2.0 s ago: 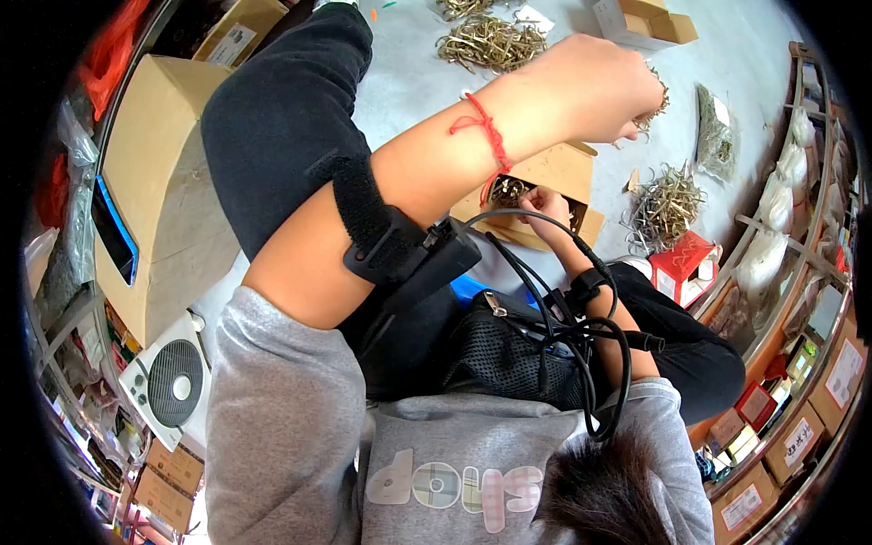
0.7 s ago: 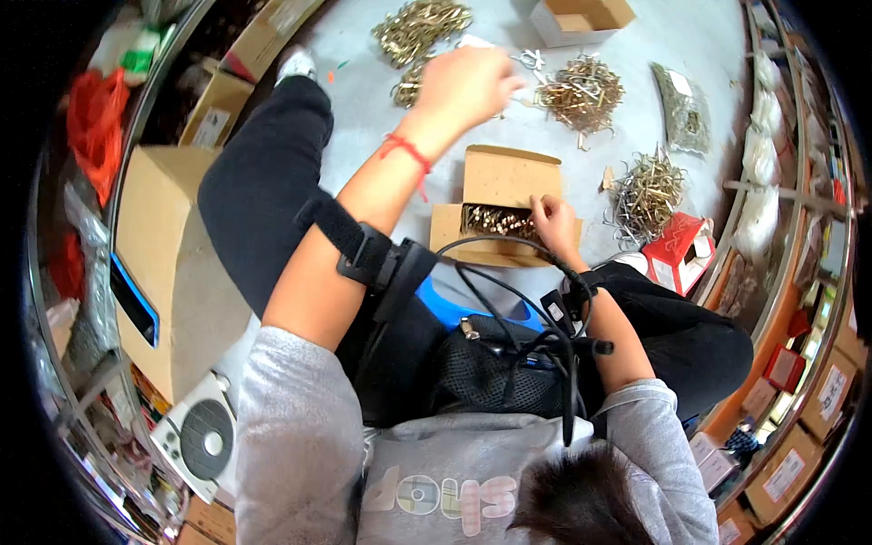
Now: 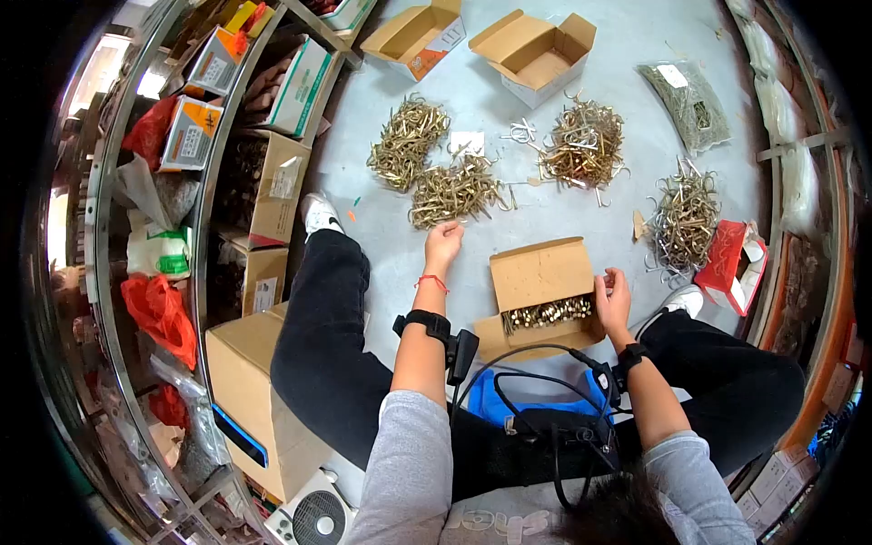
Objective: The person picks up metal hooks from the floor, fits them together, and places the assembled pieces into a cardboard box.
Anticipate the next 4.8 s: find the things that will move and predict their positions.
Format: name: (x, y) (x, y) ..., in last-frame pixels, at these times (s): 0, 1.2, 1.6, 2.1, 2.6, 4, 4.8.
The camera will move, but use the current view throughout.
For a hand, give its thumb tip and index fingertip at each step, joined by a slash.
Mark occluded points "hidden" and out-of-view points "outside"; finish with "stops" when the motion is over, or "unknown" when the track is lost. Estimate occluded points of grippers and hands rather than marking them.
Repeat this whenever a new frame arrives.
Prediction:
brass metal hook: hidden hidden hidden (505, 191) (605, 273) (590, 308) hidden
brass metal hook: hidden hidden hidden (511, 195) (550, 272) (484, 262) (508, 266)
left hand: (460, 225)/(457, 226) (447, 210)/(454, 211) (446, 207)/(454, 207) (488, 189)/(501, 193) (526, 299)/(546, 302) (485, 287)/(505, 279) (510, 295)/(524, 290)
right hand: (600, 277)/(607, 271) (601, 278)/(605, 276) (600, 278)/(604, 276) (564, 225)/(569, 193) (599, 307)/(598, 303) (596, 312)/(598, 308) (581, 301)/(583, 301)

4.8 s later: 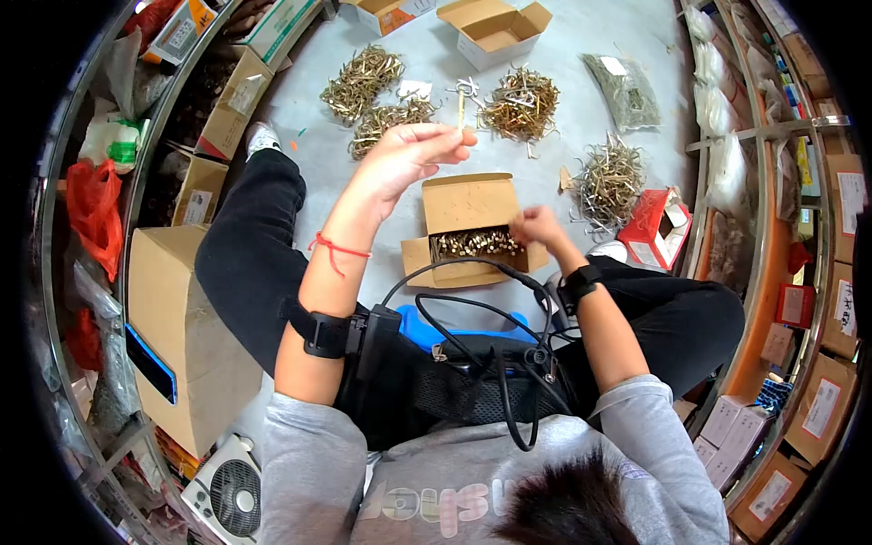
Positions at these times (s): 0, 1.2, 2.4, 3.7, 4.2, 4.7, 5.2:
brass metal hook: (461, 112) (479, 233) (473, 224) hidden hidden hidden hidden
left hand: (460, 133)/(470, 141) (458, 154)/(461, 142) (435, 132)/(439, 123) (396, 143)/(396, 152) (389, 137)/(394, 144) (388, 139)/(388, 143) (399, 134)/(395, 133)
right hand: (509, 225)/(511, 228) (484, 237)/(483, 232) (476, 221)/(479, 217) (548, 237)/(550, 248) stops

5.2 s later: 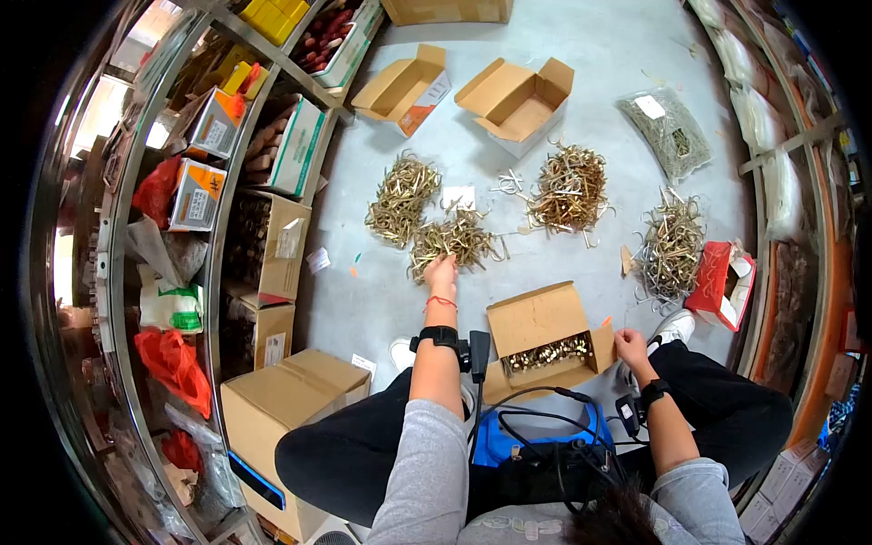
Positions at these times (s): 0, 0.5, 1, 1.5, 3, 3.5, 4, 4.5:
brass metal hook: hidden hidden hidden (526, 289) (552, 377) (544, 384) (577, 362) (601, 410)
brass metal hook: hidden hidden hidden (523, 287) (548, 371) (537, 378) (564, 380) (597, 402)
brass metal hook: hidden hidden hidden hidden (521, 358) (504, 360) (534, 367) (577, 393)
left hand: (453, 253)/(449, 253) (451, 251)/(448, 260) (454, 256)/(454, 268) (508, 285)/(507, 288) (521, 383)/(517, 362) (521, 391)/(515, 367) (540, 391)/(540, 375) (577, 420)/(580, 404)
right hand: (615, 334)/(614, 340) (615, 334)/(614, 339) (619, 324)/(619, 327) (572, 295)/(566, 272) (593, 356)/(598, 350) (584, 354)/(591, 346) (621, 320)/(608, 310) (633, 397)/(618, 379)

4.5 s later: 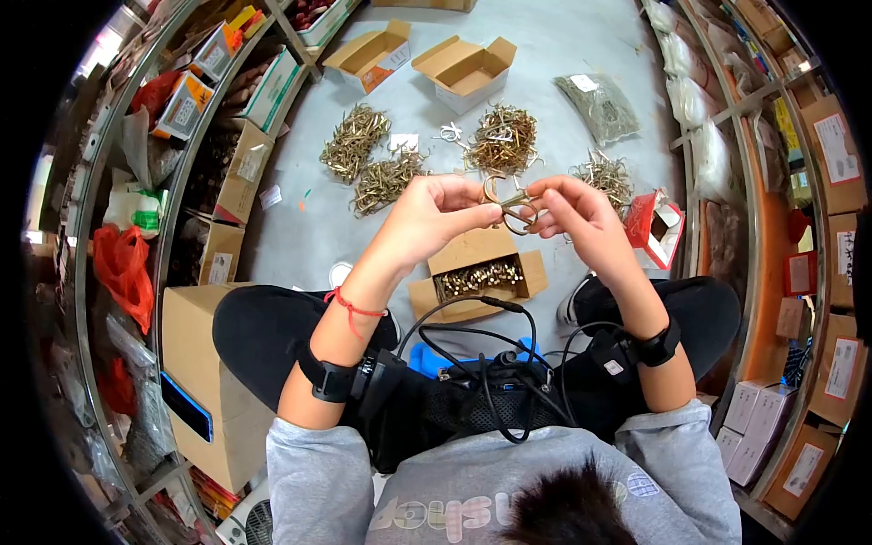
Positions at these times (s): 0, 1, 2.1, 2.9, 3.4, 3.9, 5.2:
brass metal hook: (519, 214) (519, 225) (520, 207) (527, 251) (491, 241) (454, 289) hidden
brass metal hook: (514, 204) (514, 216) (509, 190) (506, 251) (484, 166) (378, 133) (398, 118)
brass metal hook: (493, 188) (502, 196) (489, 181) (507, 212) (431, 150) (329, 132) (353, 120)
left hand: (496, 212)/(499, 209) (501, 219)/(501, 215) (486, 196)/(493, 196) (506, 243)/(510, 240) (456, 178)/(462, 175) (359, 142)/(374, 149) (379, 128)/(394, 136)
right hand: (545, 196)/(531, 193) (529, 225)/(520, 226) (530, 210)/(521, 213) (524, 232)/(514, 225) (502, 235)/(503, 231) (461, 290)/(459, 288) (482, 309)/(489, 304)

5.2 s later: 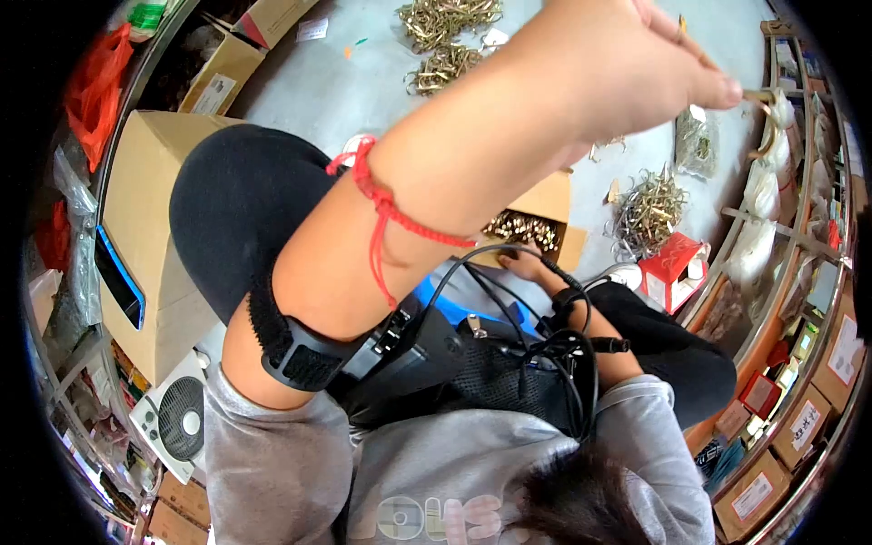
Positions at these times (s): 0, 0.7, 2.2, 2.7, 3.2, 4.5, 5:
brass metal hook: (764, 114) (781, 141) (770, 128) (772, 126) (767, 121) (702, 229) (698, 226)
brass metal hook: (683, 26) (722, 64) (701, 48) (692, 31) (683, 25) (674, 220) (665, 172)
left hand: (743, 96)/(708, 97) (756, 113)/(732, 116) (745, 96)/(728, 111) (743, 93)/(718, 99) (739, 91)/(713, 92) (688, 209)/(674, 198) (670, 169)/(659, 162)
right hand: (500, 258)/(507, 254) (504, 269)/(511, 265) (490, 253)/(489, 253) (508, 236)/(507, 233) (508, 224)/(511, 221) (722, 252)/(718, 230) (724, 243)/(723, 223)

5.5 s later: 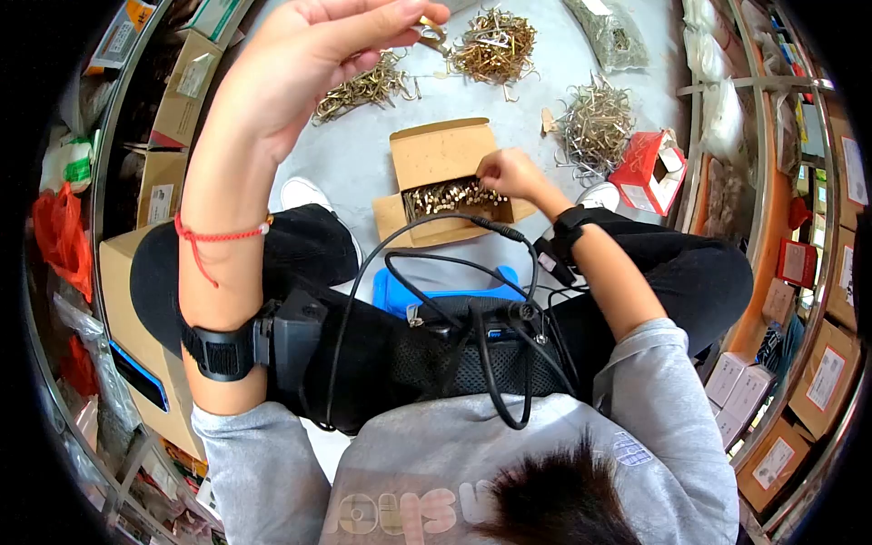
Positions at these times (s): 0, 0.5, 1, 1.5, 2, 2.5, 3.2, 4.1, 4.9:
brass metal hook: (478, 183) (465, 195) (465, 197) hidden hidden hidden hidden hidden hidden
brass metal hook: (432, 33) (443, 31) (440, 31) (467, 40) (437, 16) (486, 61) (486, 189) (483, 189) hidden
left hand: (400, 6)/(419, 11) (424, 7)/(437, 14) (429, 9)/(443, 17) (430, 14)/(445, 24) outside outside outside outside (352, 100)/(346, 100)
right hand: (488, 179)/(483, 174) (475, 196)/(470, 191) (474, 202)/(474, 199) (479, 46)/(476, 44) (448, 47)/(457, 25) (491, 55)/(495, 48) (495, 196)/(496, 193) (486, 189)/(492, 185) (518, 161)/(524, 179)

